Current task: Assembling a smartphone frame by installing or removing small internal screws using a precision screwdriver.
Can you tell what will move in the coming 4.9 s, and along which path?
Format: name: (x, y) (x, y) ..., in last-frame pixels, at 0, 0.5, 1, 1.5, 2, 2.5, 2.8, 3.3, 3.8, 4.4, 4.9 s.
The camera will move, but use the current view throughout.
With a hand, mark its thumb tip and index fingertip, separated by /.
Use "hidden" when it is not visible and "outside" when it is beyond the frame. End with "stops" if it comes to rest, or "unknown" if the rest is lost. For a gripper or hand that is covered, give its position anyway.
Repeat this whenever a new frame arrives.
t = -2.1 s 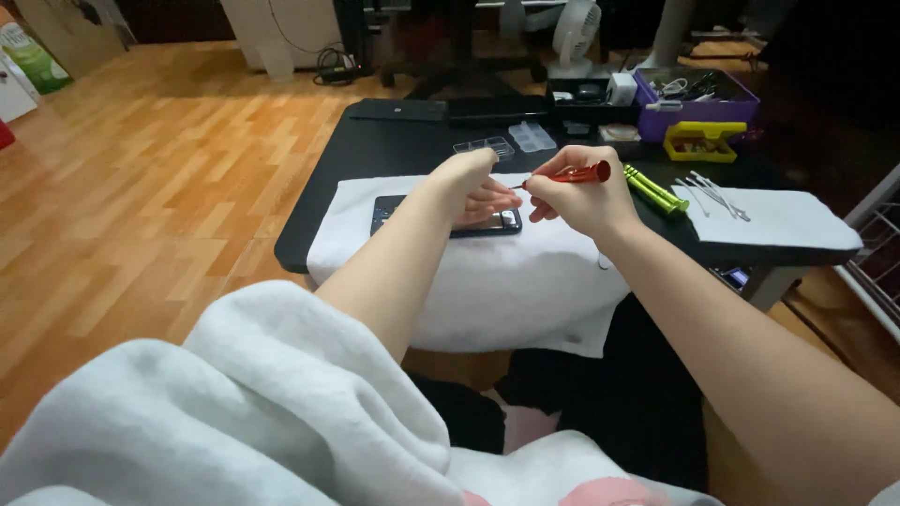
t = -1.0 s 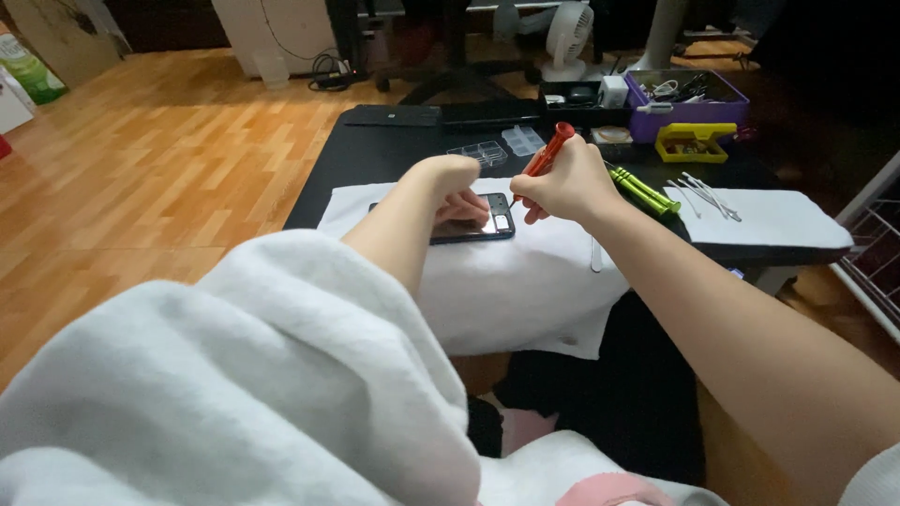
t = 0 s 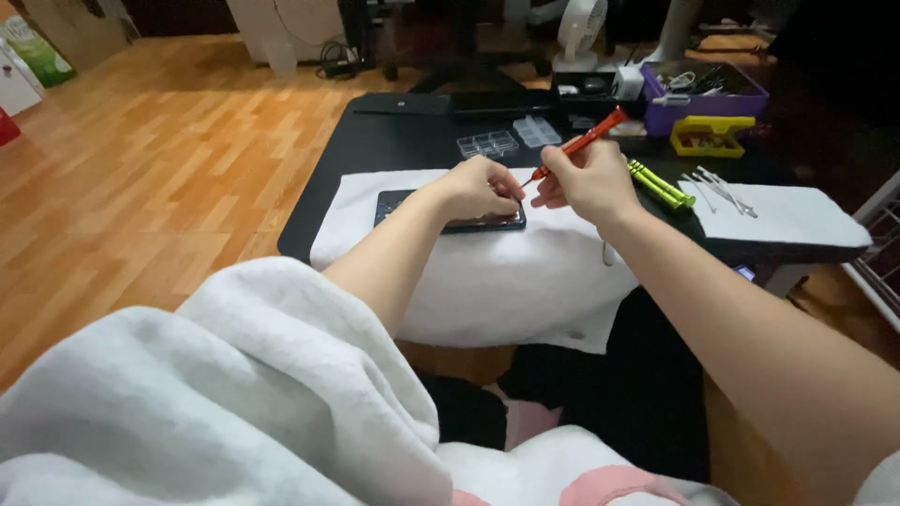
red precision screwdriver: (577, 143) (574, 140) (569, 141) (569, 144) (572, 148) (574, 148) (586, 143) (585, 133) (578, 127) (569, 117) (566, 113)
left hand: (514, 216)/(523, 202) (517, 209)/(516, 197) (518, 210)/(520, 199) (513, 207)/(516, 199) (511, 204)/(514, 197) (518, 198)/(519, 192) (519, 192)/(518, 183) (525, 171)/(524, 167) (509, 154)/(505, 152) (503, 143)/(503, 141) (499, 146)/(499, 143)
right hand: (544, 161)/(541, 174) (546, 140)/(544, 157) (538, 144)/(540, 157) (538, 147)/(538, 159) (545, 149)/(544, 160) (543, 148)/(544, 157) (563, 136)/(559, 147) (562, 125)/(561, 135) (558, 117)/(550, 129) (545, 108)/(534, 117) (542, 115)/(533, 110)

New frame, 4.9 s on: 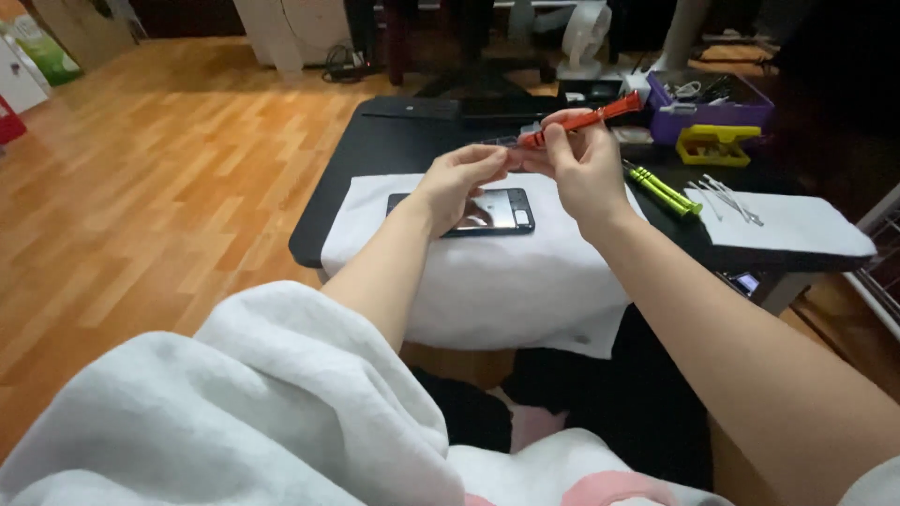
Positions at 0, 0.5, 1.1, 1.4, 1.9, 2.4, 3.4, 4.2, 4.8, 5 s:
red precision screwdriver: (575, 124) (581, 121) (557, 143) (553, 148) (548, 152) (537, 141) (540, 144) (542, 143) (535, 139) (542, 145)
left hand: (508, 154)/(508, 151) (531, 190)/(530, 180) (514, 150)/(536, 199) (509, 147)/(537, 204) (489, 157)/(510, 196) (487, 194)/(495, 190) stops
right hand: (552, 125)/(543, 120) (552, 134)/(549, 134) (536, 165)/(534, 162) (535, 172)/(532, 171) (530, 177)/(531, 172) (525, 172)/(543, 86) (531, 174)/(546, 96) (537, 172)/(552, 89) (536, 164)/(536, 87) (524, 165)/(548, 92)

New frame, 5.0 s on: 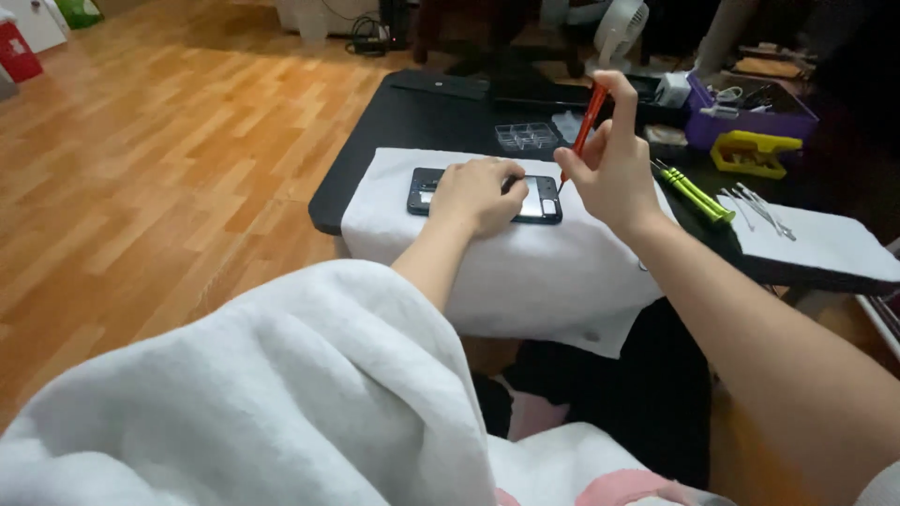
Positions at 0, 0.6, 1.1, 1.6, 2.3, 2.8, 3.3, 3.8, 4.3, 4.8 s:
left hand: (523, 181)/(524, 175) (523, 181)/(525, 177) (527, 173)/(523, 179) (526, 170)/(520, 188) (526, 173)/(521, 193) (526, 172)/(521, 186) (525, 177)/(522, 185) (524, 181)/(522, 182) (525, 184)/(522, 183) (540, 196)/(526, 183)
right hand: (560, 153)/(597, 77) (552, 157)/(601, 78) (565, 160)/(611, 69) (569, 160)/(602, 70) (569, 160)/(611, 72) (577, 165)/(592, 76) (556, 168)/(594, 77) (556, 166)/(577, 81) (568, 171)/(578, 81) (558, 168)/(580, 77)

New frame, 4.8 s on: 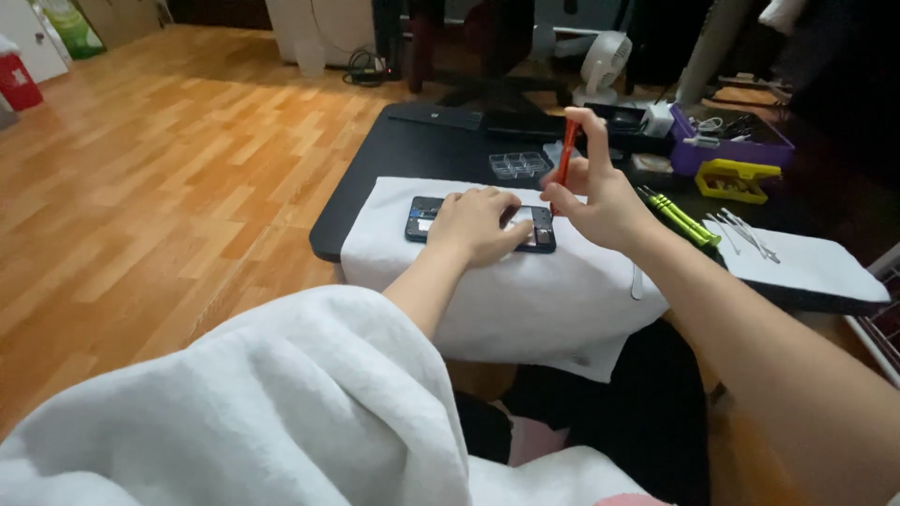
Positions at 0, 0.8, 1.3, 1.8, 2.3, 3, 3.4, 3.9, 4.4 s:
red precision screwdriver: (564, 163) (577, 167) (563, 166) (578, 163) (628, 180) (611, 183) stops
left hand: (533, 220)/(519, 207) (544, 223)/(523, 206) (527, 215)/(523, 204) (521, 216)/(521, 206) (494, 187)/(506, 178) (494, 172)/(501, 166) (490, 168)/(499, 164) (492, 178)/(500, 174) (499, 169)/(498, 170)
right hand: (550, 193)/(568, 110) (556, 190)/(591, 111) (558, 192)/(573, 109) (565, 192)/(605, 117) (599, 174)/(601, 183) (580, 177)/(580, 184) (575, 183)/(576, 187) stops

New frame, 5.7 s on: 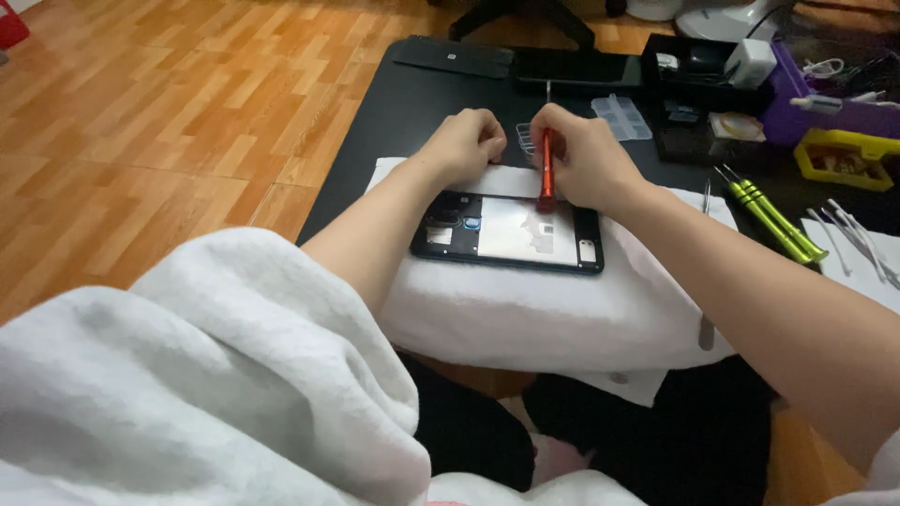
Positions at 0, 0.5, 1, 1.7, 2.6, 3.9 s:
red precision screwdriver: (547, 157) (564, 124) (707, 131) (750, 118) (691, 124) (644, 162)
left hand: (500, 141)/(502, 147) (514, 147)/(520, 149) (575, 166)/(579, 146) (603, 183)/(627, 140) (606, 198)/(625, 180) (598, 156)/(599, 165)
right hand: (541, 168)/(531, 147) (564, 121)/(552, 108) (713, 104)/(648, 128) (702, 109)/(670, 134) (639, 140)/(639, 168) (611, 185)/(612, 187)

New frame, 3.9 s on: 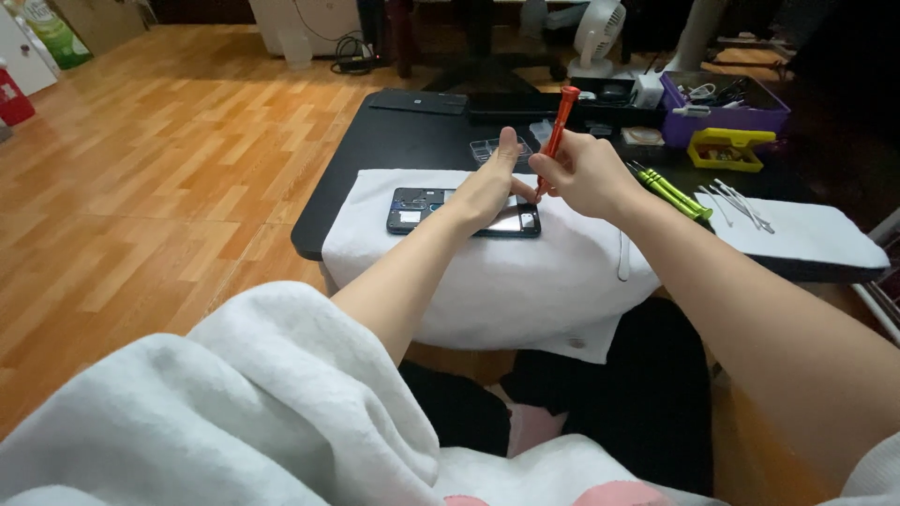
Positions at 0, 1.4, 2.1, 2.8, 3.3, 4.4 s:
left hand: (510, 125)/(526, 152) (529, 229)/(511, 202) (534, 233)/(512, 193) stops
right hand: (533, 161)/(536, 165) (548, 156)/(567, 81) (543, 166)/(556, 82) (533, 164)/(565, 78) (527, 171)/(554, 79) (531, 169)/(546, 79)

